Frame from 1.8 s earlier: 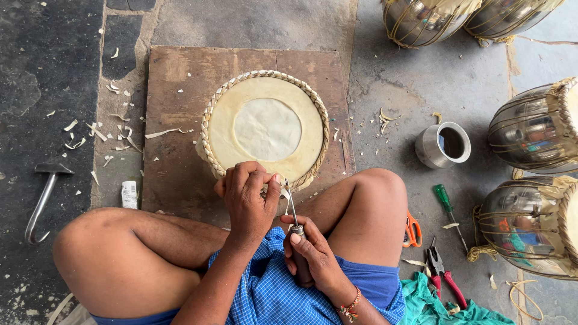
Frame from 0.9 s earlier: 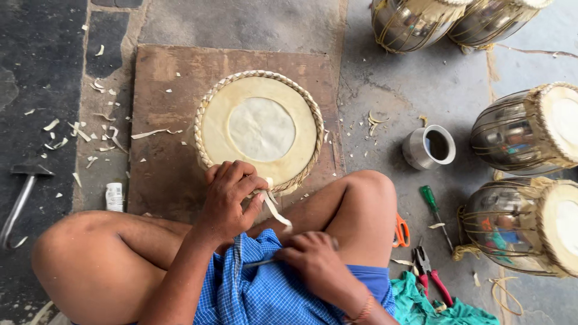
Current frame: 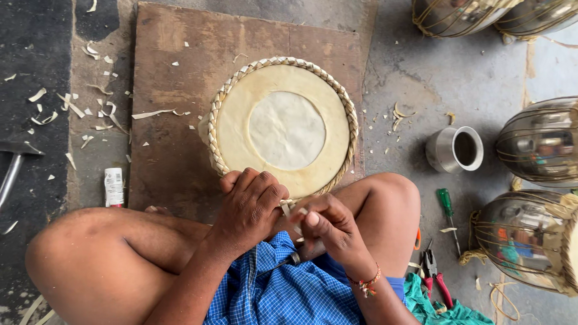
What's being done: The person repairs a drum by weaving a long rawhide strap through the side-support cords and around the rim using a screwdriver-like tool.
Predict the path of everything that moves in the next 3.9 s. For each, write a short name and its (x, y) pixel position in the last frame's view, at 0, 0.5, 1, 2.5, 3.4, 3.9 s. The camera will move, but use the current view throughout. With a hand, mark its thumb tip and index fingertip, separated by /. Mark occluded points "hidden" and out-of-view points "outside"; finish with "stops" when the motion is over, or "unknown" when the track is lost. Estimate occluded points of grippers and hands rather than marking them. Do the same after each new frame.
drum with braided rim: (284, 131) (288, 127) (283, 119) (282, 112) (298, 113) (297, 141)
wooden-handled awl: (303, 255) (306, 256) (350, 207) (308, 142) (320, 171) (311, 245)
rawhide lacing strap: (287, 209) (299, 214) (279, 78) (317, 62) (339, 83) (314, 201)
left hand: (277, 201)/(284, 193) (290, 195)/(292, 191) (292, 103)/(272, 109) (302, 105)/(289, 107) (319, 124)/(305, 122) (311, 203)/(314, 197)
right hand: (314, 216)/(308, 221) (324, 257)/(314, 237) (348, 227)/(356, 195) (301, 166)/(320, 126) (297, 190)/(325, 155) (317, 214)/(307, 213)

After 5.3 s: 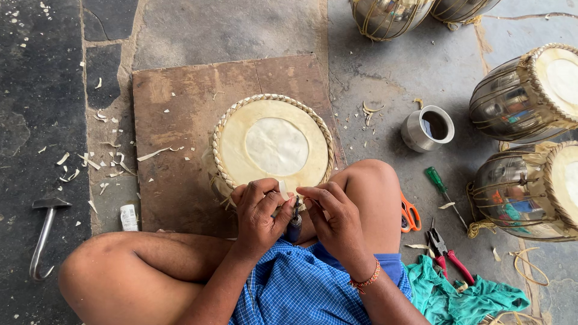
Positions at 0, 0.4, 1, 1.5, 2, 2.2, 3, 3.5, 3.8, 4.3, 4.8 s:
drum with braided rim: (273, 152) (271, 152) (271, 131) (260, 134) (253, 134) (251, 134) (249, 129) (239, 127) stops
wooden-handled awl: (294, 226) (294, 226) (300, 185) (315, 239) (302, 247) (302, 247) (317, 197) (296, 179) (301, 179) (286, 181) (274, 182)
rawhide lacing strap: (284, 191) (292, 197) (280, 114) (267, 149) (286, 172) (281, 175) (281, 176) (268, 168) (270, 170) (263, 175) (248, 128)
left hand: (296, 200)/(286, 199) (300, 204)/(290, 204) (291, 128)/(286, 115) (272, 156)/(267, 153) (271, 162)/(262, 148) (271, 160)/(271, 156) (262, 136)/(251, 128) (265, 146)/(239, 125) (270, 147)/(241, 129) (263, 137)/(237, 128) (256, 140)/(248, 133)
right hand: (306, 202)/(300, 190) (309, 201)/(312, 195) (286, 176)/(286, 155) (291, 256)/(281, 245) (296, 186)/(309, 185) (286, 194)/(298, 193) (322, 215)/(320, 185) (300, 194)/(297, 165) (309, 197)/(300, 167) (284, 195)/(287, 165) (271, 204)/(265, 174)

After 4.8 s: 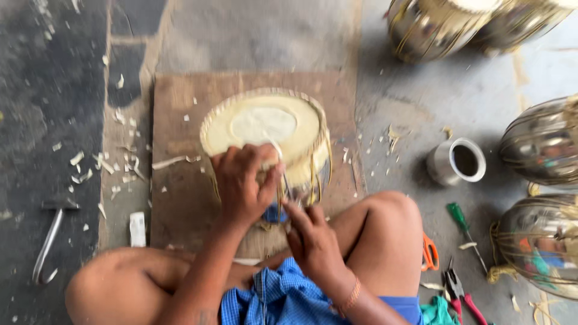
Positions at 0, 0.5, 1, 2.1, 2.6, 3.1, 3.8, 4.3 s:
drum with braided rim: (267, 146) (303, 168) (301, 165) (301, 161) (300, 161) (295, 153) (291, 150) (283, 161)
wooden-handled awl: (293, 203) (318, 251) (318, 251) (318, 251) (318, 251) (324, 228) (354, 215) (373, 244)
rawhide lacing strap: (275, 149) (327, 238) (326, 234) (326, 238) (327, 241) (322, 215) (322, 201) (321, 226)
left hand: (281, 162)/(274, 153) (329, 219)/(338, 214) (319, 216)/(326, 209) (325, 219)/(321, 212) (331, 225)/(326, 216) (322, 184)/(317, 174) (310, 176)/(307, 158) (298, 200)/(301, 197)
right hand: (287, 227)/(285, 195) (342, 228)/(331, 229) (334, 225)/(327, 219) (338, 220)/(337, 212) (336, 218)/(341, 214) (310, 243)/(318, 210) (340, 212)/(344, 208) (355, 247)/(370, 230)

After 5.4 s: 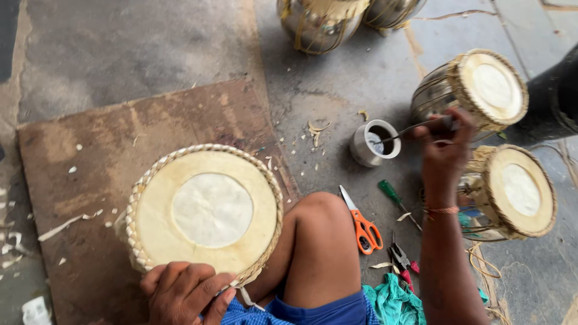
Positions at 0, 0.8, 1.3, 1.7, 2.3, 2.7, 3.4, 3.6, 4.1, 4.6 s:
drum with braided rim: (206, 219) (200, 232) (194, 231) (201, 219) (199, 237) (212, 230) stops
wooden-handled awl: (430, 125) (252, 234) (213, 256) (190, 267) (217, 243) (231, 235) stops
rawhide lacing strap: (247, 296) (231, 307) (219, 314) (225, 312) outside (237, 307) (232, 308) (232, 310) (226, 314) (229, 315)
left hand: (233, 287)/(231, 272) (228, 293)/(221, 278) (203, 288)/(198, 281) (205, 284)/(201, 277) (200, 281)/(198, 271) (230, 306)/(229, 302) (229, 310)/(241, 294) (242, 304)/(244, 291) (237, 303)/(241, 296) (228, 299)/(226, 299)
right hand: (417, 128)/(449, 111) (288, 181)/(245, 201) (204, 205)/(210, 216) (121, 262)/(127, 250) (185, 253)/(186, 224) outside/(250, 320) (254, 324)/(252, 321) (248, 323)/(248, 317) (243, 316)/(240, 309) (259, 295)/(260, 286)

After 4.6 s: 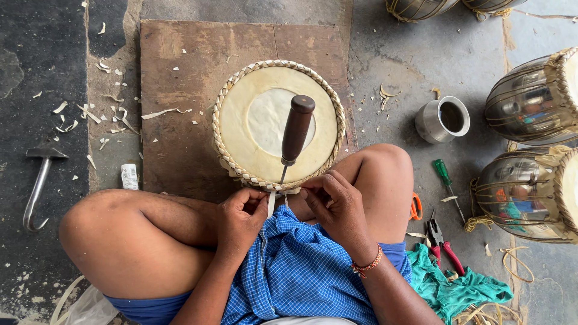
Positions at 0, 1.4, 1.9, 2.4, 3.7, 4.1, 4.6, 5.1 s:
drum with braided rim: (278, 126) (279, 119) (281, 123) (275, 109) (280, 115) (285, 122) (284, 110) (269, 109)
wooden-handled awl: (295, 134) (281, 130) outside (311, 225) (312, 218) (501, 129) (511, 97) (367, 117)
rawhide lacing strap: (272, 203) (273, 202) (291, 187) (296, 175) (292, 154) (292, 161) stops
left hand: (268, 198)/(266, 199) (274, 190)/(278, 177) (275, 180)/(281, 179) (280, 165)/(283, 157) (285, 182)/(279, 174) (279, 193)/(277, 183) (285, 186)/(281, 177) (283, 183)/(285, 172)
right hand: (303, 192)/(306, 185) (270, 128)/(283, 100) outside (314, 204)/(314, 182) (302, 217)/(301, 196) (481, 141)/(523, 129) (467, 101)/(488, 92) (408, 102)/(391, 102)

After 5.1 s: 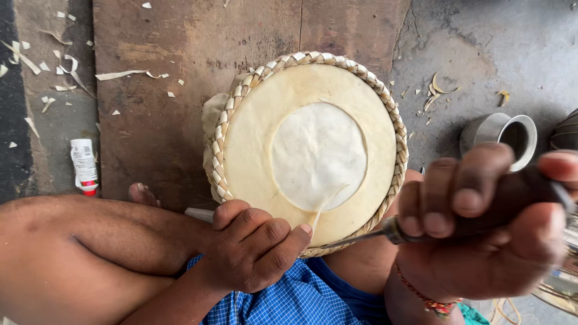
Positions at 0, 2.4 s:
drum with braided rim: (305, 153) (328, 140)
wooden-handled awl: (461, 212) (351, 175)
left hand: (302, 239)/(307, 229) outside
right hand: (550, 226)/(508, 201) (357, 295)/(359, 270)

